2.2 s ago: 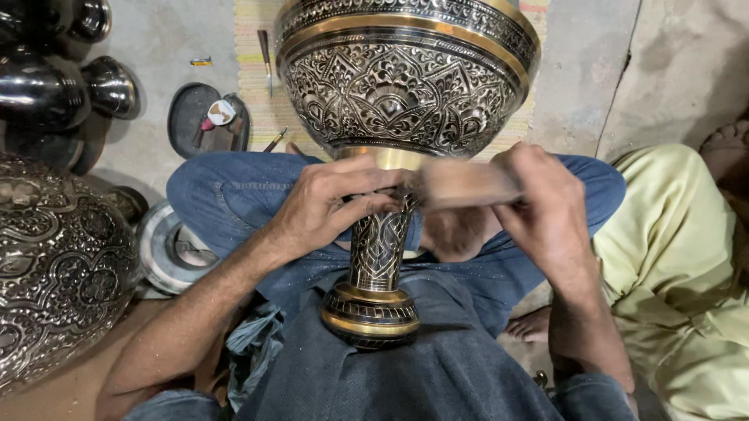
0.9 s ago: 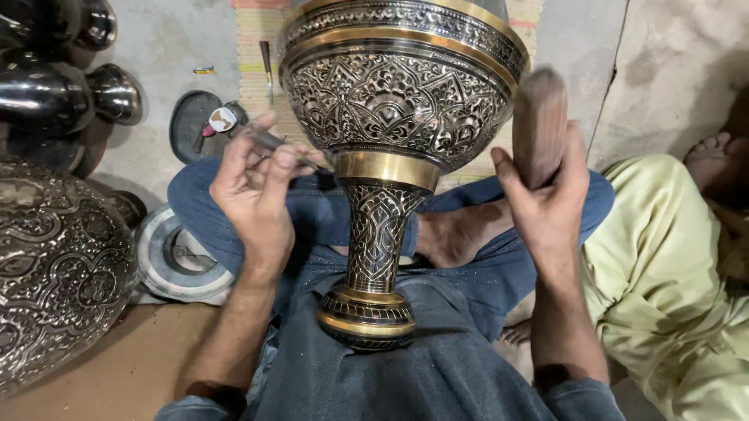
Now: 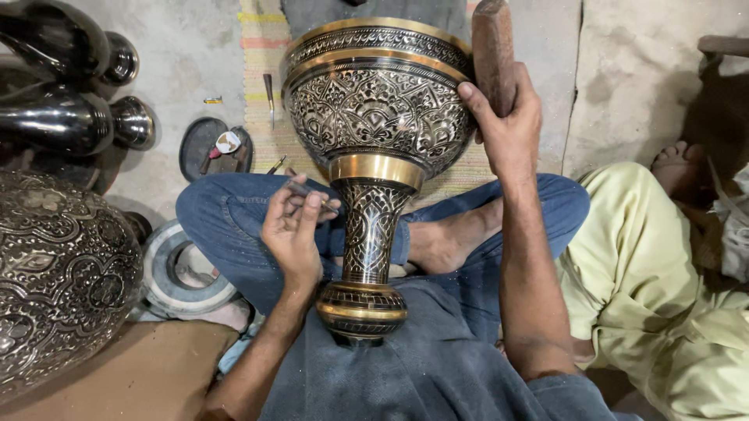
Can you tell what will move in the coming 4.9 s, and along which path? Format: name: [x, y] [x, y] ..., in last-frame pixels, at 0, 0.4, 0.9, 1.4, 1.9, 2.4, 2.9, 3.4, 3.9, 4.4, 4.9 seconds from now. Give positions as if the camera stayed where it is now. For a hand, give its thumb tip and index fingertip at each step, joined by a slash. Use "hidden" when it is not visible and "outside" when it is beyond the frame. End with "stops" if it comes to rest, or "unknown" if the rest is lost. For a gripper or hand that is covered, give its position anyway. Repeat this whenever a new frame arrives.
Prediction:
wooden mallet stick: [495, 64] [516, 83] [530, 94] [476, 144] [496, 153] [491, 161] [483, 165] [491, 156] [481, 159] [491, 154] [489, 159]
small metal chisel: [311, 198] [338, 162] [365, 163] [386, 178] [373, 190] [377, 189] [386, 182] [396, 175] [382, 172] [379, 181] [381, 179]
left hand: [313, 197]/[304, 176] [345, 170]/[333, 141] [380, 171]/[374, 142] [396, 186]/[389, 164] [390, 186]/[389, 169] [392, 184]/[393, 161] [392, 186]/[394, 157] [393, 189]/[396, 157] [388, 180]/[386, 157] [391, 181]/[388, 155] [392, 179]/[390, 151]
right hand: [464, 84]/[489, 87] [487, 101]/[493, 98] [494, 112]/[517, 107] [491, 165]/[485, 108] [506, 148]/[505, 122] [504, 166]/[507, 139] [501, 175]/[502, 142] [487, 183]/[503, 147] [491, 171]/[494, 130] [515, 161]/[511, 139] [502, 167]/[503, 139]

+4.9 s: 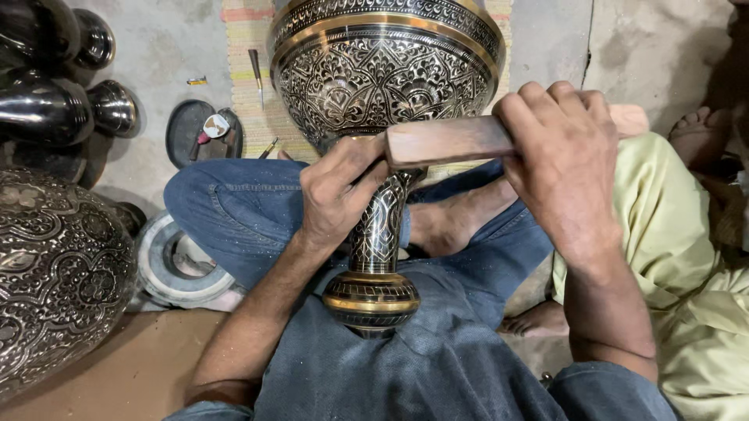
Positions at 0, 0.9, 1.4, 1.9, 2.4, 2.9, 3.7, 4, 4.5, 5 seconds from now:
wooden mallet stick: [494, 136] [493, 125] [491, 127] [540, 111] [486, 126] [468, 124] [539, 125] [535, 126] [507, 134] [510, 134]
small metal chisel: [377, 161] [375, 154] [379, 157] [397, 149] [393, 148] [355, 158] [402, 152] stops
left hand: [388, 161]/[386, 130] [387, 160]/[381, 133] [388, 164]/[387, 130] [397, 167]/[397, 133] [395, 164]/[391, 130] [377, 159]/[372, 134] [395, 176]/[406, 142] stops
right hand: [509, 144]/[511, 113] [509, 137]/[500, 92] [511, 142]/[499, 95] [492, 133]/[512, 111] [499, 149]/[506, 114] [485, 134]/[472, 95] [489, 128]/[518, 115] [501, 132]/[521, 120] [506, 144]/[521, 119] [508, 151]/[521, 116]

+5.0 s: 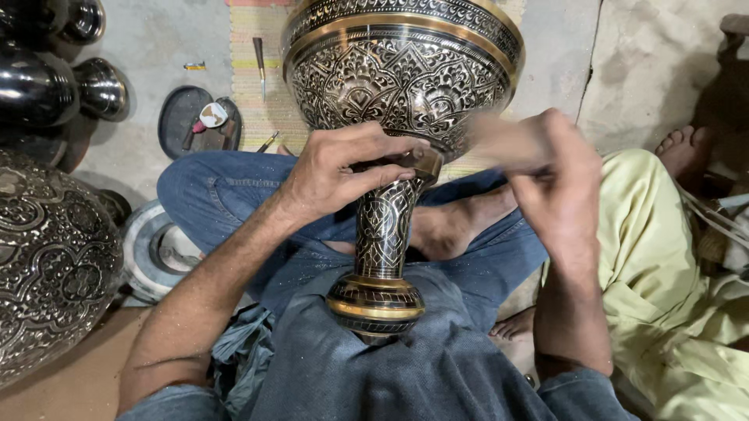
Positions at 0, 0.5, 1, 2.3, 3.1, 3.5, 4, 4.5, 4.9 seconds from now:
wooden mallet stick: [517, 144] [535, 130] [487, 155] [504, 142] [495, 141] [500, 152] [489, 145] [504, 151] [494, 153]
small metal chisel: [411, 154] [412, 155] [399, 162] [368, 168] [355, 189] [352, 193] [357, 184] stops
left hand: [400, 176]/[414, 142] [399, 176]/[412, 143] [395, 176]/[403, 149] [384, 172]/[374, 155] [380, 178]/[371, 150] [379, 175]/[369, 148] [380, 173]/[374, 152] [377, 175]/[373, 150] [378, 176]/[370, 157]
right hand: [513, 160]/[530, 127] [495, 154]/[522, 129] [500, 174]/[509, 144] [509, 162]/[521, 111] [527, 153]/[537, 104] [537, 140]/[529, 119] [515, 163]/[523, 120] [530, 143]/[530, 118] [525, 140]/[518, 118]

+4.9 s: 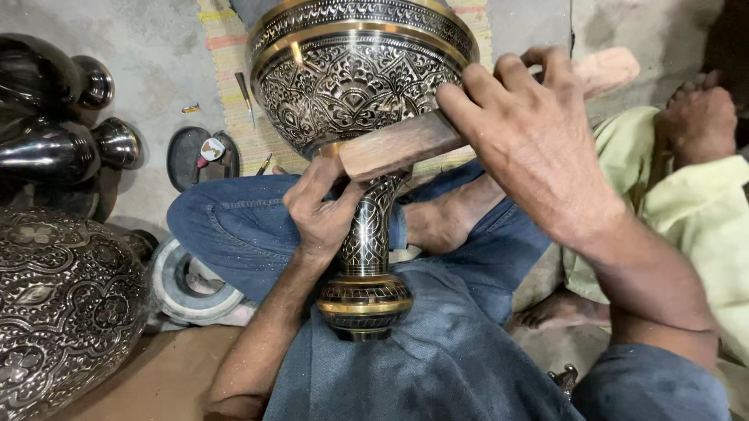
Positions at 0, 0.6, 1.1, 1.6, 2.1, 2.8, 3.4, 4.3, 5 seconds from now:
wooden mallet stick: [451, 129] [454, 125] [454, 116] [464, 113] [460, 128] [456, 117] [451, 133] [450, 131] [448, 127]
small metal chisel: [339, 185] [372, 150] [362, 155] [362, 159] [362, 162] [368, 154] [359, 162] [363, 162] [344, 158]
left hand: [361, 173]/[347, 156] [382, 170]/[378, 136] [377, 167]/[365, 136] [381, 168]/[367, 138] [377, 169]/[367, 138] [380, 172]/[371, 136] [379, 173]/[371, 140] [380, 175]/[371, 135] [359, 174]/[352, 138]
right hand: [480, 110]/[463, 91] [467, 150]/[463, 104] [474, 139]/[459, 86] [477, 122]/[471, 86] [480, 143]/[475, 104] [464, 145]/[472, 100] [476, 145]/[469, 112] [473, 148]/[469, 108] [466, 149]/[470, 116]

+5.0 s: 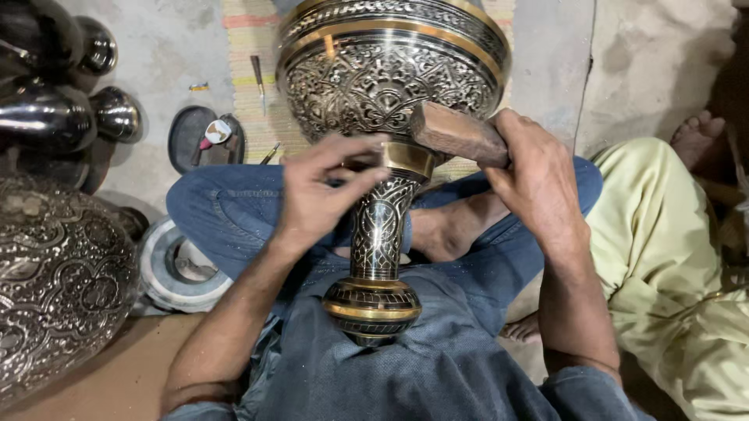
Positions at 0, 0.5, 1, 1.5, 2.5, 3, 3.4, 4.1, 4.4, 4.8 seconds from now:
wooden mallet stick: [474, 138] [474, 144] [505, 110] [478, 146] [488, 129] [474, 150] [472, 149] [473, 152] [473, 134] [478, 134]
small metal chisel: [369, 158] [379, 157] [388, 152] [379, 160] [387, 155] [379, 163] [379, 162] [374, 165] [384, 156] [378, 152]
right hand: [487, 162]/[498, 131] [483, 167]/[480, 118] [502, 128]/[514, 99] [499, 161]/[497, 133] [485, 163]/[495, 125] [496, 161]/[495, 133] [490, 161]/[489, 132] [487, 167]/[492, 131] [482, 170]/[494, 119] [498, 159]/[494, 113]

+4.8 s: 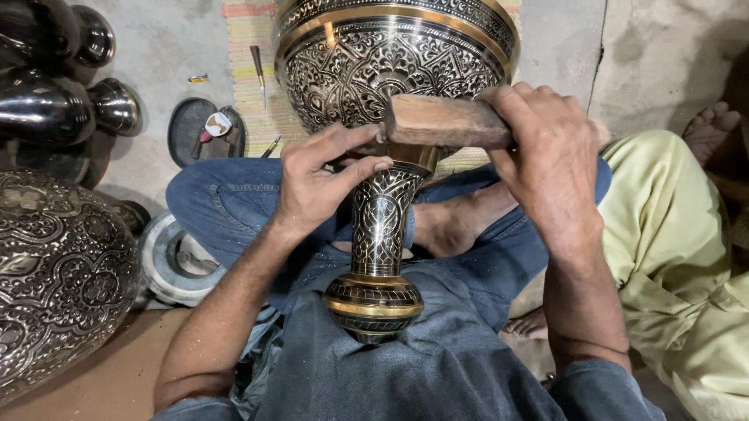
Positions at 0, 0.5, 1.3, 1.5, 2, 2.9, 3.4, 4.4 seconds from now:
wooden mallet stick: [477, 124] [480, 113] [468, 136] [462, 128] [474, 137] [474, 137] [475, 133] [466, 120]
right hand: [498, 150]/[494, 101] [491, 129]/[505, 92] [490, 153]/[493, 119] [480, 156]/[487, 110] [492, 149]/[493, 113] [497, 157]/[498, 120] [484, 144]/[493, 108] [486, 142]/[494, 107]

